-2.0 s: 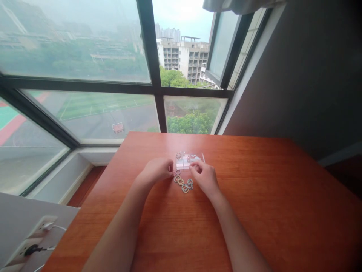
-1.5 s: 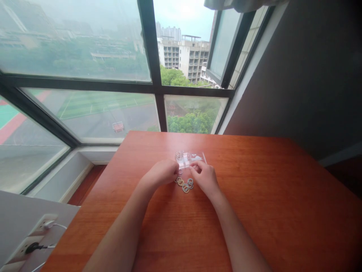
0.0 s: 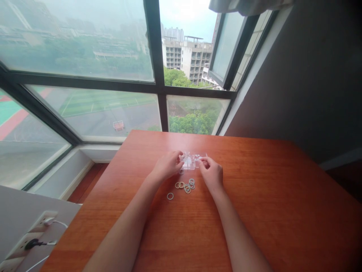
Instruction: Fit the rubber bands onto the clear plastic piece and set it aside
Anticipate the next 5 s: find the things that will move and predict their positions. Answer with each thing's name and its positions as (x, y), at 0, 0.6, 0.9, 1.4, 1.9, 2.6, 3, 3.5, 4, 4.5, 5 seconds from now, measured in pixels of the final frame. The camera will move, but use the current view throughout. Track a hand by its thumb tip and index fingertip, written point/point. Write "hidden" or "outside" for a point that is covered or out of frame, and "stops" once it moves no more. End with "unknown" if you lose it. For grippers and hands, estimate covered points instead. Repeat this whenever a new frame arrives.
grey-blue rubber band: (182, 172) (182, 172) (182, 172) (182, 172) (182, 172) (183, 172) (186, 170) (189, 168) (188, 157) (190, 160) (190, 161)
left hand: (182, 163)/(183, 157) (182, 162)/(182, 155) (181, 162)/(182, 156) (181, 163)/(183, 156) (176, 170)/(177, 174) (178, 174)/(178, 178) (182, 173)/(184, 176) (187, 170)/(188, 173) (187, 157)/(188, 156) (191, 161)/(192, 161) (191, 161)/(191, 162)
right hand: (200, 161)/(200, 162) (198, 160)/(196, 159) (197, 161)/(194, 159) (197, 163)/(193, 154) (202, 167)/(198, 167) (202, 169)/(198, 171) (202, 166)/(197, 165) (192, 170)/(189, 169) (191, 174)/(188, 176) (196, 166)/(194, 166) (198, 165)/(195, 164)

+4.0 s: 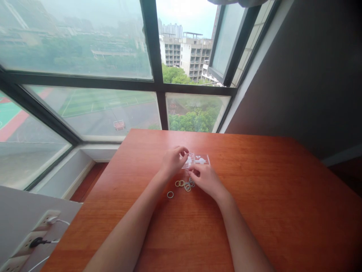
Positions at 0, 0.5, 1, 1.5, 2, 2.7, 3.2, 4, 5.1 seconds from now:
pale green rubber band: (170, 195) (170, 195) (170, 195) (170, 195) (170, 195) (185, 181) stops
light blue rubber band: hidden hidden hidden hidden hidden (196, 181) (196, 181) (194, 181) (196, 167)
left hand: (187, 155)/(188, 154) (191, 159)/(192, 159) (190, 159)/(191, 161) (185, 153)/(186, 152) (178, 154)/(180, 152) (178, 155)/(180, 155) (179, 159)/(180, 157) (181, 159)/(181, 155) (190, 161)/(190, 164)
right hand: (191, 173)/(188, 174) (196, 164)/(193, 164) (197, 163)/(195, 162) (198, 164)/(195, 164) (174, 193)/(171, 195) (197, 173)/(194, 175) (199, 181)/(198, 182) (197, 181)/(195, 182) (199, 168)/(198, 169)

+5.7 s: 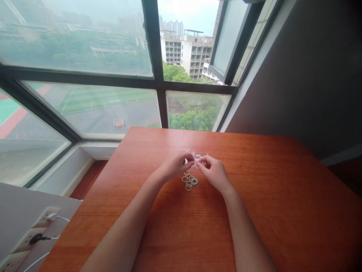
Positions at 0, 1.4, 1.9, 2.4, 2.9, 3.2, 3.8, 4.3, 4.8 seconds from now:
light blue rubber band: (195, 181) (194, 181) (194, 176) (197, 163) (184, 158) hidden hidden hidden hidden
pale green rubber band: hidden hidden (194, 182) (194, 182) (194, 182) (194, 182) (194, 181) (196, 169) (196, 163)
left hand: (193, 163)/(194, 166) (183, 158)/(182, 160) (182, 156)/(181, 157) (196, 164)/(195, 168) (184, 155)/(183, 159) (183, 157)/(182, 160) (180, 156)/(181, 157) (183, 154)/(184, 156) (194, 163)/(195, 165)
right hand: (198, 164)/(198, 165) (197, 182)/(196, 183) (198, 178)/(197, 180) (199, 164)/(199, 165) (200, 167)/(198, 169) (200, 175)/(197, 177) (196, 181)/(195, 182) (199, 168)/(198, 169) (199, 164)/(199, 164)

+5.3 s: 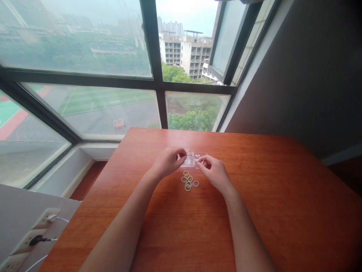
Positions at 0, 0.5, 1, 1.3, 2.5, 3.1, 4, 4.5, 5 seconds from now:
pale green rubber band: (184, 180) (184, 180) (184, 180) (184, 180) (184, 180) (184, 180) (185, 180) (186, 173) (192, 164)
light blue rubber band: (196, 184) (196, 184) (196, 184) (195, 182) (195, 164) (183, 158) hidden hidden hidden
left hand: (184, 158)/(186, 160) (180, 157)/(181, 158) (180, 155)/(181, 157) (180, 155)/(181, 157) (192, 165)/(193, 168) (181, 158)/(182, 158) (180, 157)/(182, 158) (183, 158)/(184, 159) (191, 165)/(191, 168)
right hand: (198, 164)/(198, 165) (201, 169)/(198, 170) (200, 180)/(196, 182) (198, 180)/(196, 182) (198, 166)/(197, 165) (199, 166)/(197, 166) (187, 178)/(187, 179) (190, 171)/(188, 171) (196, 164)/(195, 165)

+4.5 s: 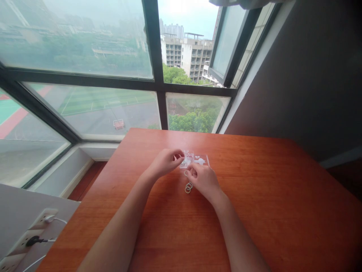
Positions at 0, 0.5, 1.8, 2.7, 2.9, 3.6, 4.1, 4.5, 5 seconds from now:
pale green rubber band: (186, 175) (192, 166) hidden hidden hidden hidden hidden hidden hidden
pale yellow-green rubber band: (188, 190) (188, 190) (188, 188) (191, 174) (191, 173) (190, 170) (191, 167) (191, 165) (193, 165)
left hand: (183, 159)/(184, 160) (191, 166)/(190, 169) (180, 160)/(182, 163) (181, 161)/(182, 163) (184, 161)/(185, 164) (189, 172)/(190, 174) (190, 168)/(189, 171) stops
right hand: (190, 172)/(188, 172) (195, 166)/(194, 166) (191, 186)/(190, 187) (193, 176)/(191, 177) (193, 173)/(192, 176) (194, 169)/(192, 169) stops

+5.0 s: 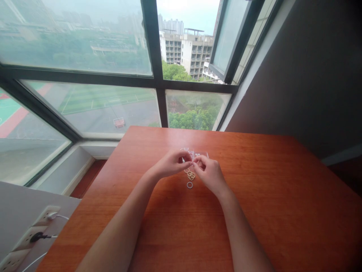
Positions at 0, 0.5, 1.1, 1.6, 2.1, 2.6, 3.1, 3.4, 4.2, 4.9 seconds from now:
light blue rubber band: (190, 184) (190, 184) (189, 186) (193, 163) (191, 163) (183, 160) hidden hidden hidden hidden
yellow rubber band: (192, 175) (192, 175) (192, 175) (192, 175) (192, 175) (192, 175) (192, 175) (191, 176) (191, 173) (196, 164)
left hand: (191, 164)/(190, 167) (180, 159)/(180, 162) (179, 158)/(181, 158) (190, 163)/(191, 166) (189, 162)/(189, 165) (181, 158)/(182, 160) (181, 159)/(183, 161) (181, 159)/(183, 161) (181, 159)/(184, 161) (189, 159)/(189, 161)
right hand: (194, 165)/(194, 166) (195, 173)/(191, 175) (192, 185)/(190, 187) (195, 164)/(194, 165) (194, 164)/(194, 164) (197, 164)/(195, 164) (194, 175)/(192, 176) (195, 176)/(194, 180) (194, 173)/(193, 174) (198, 163)/(197, 164)

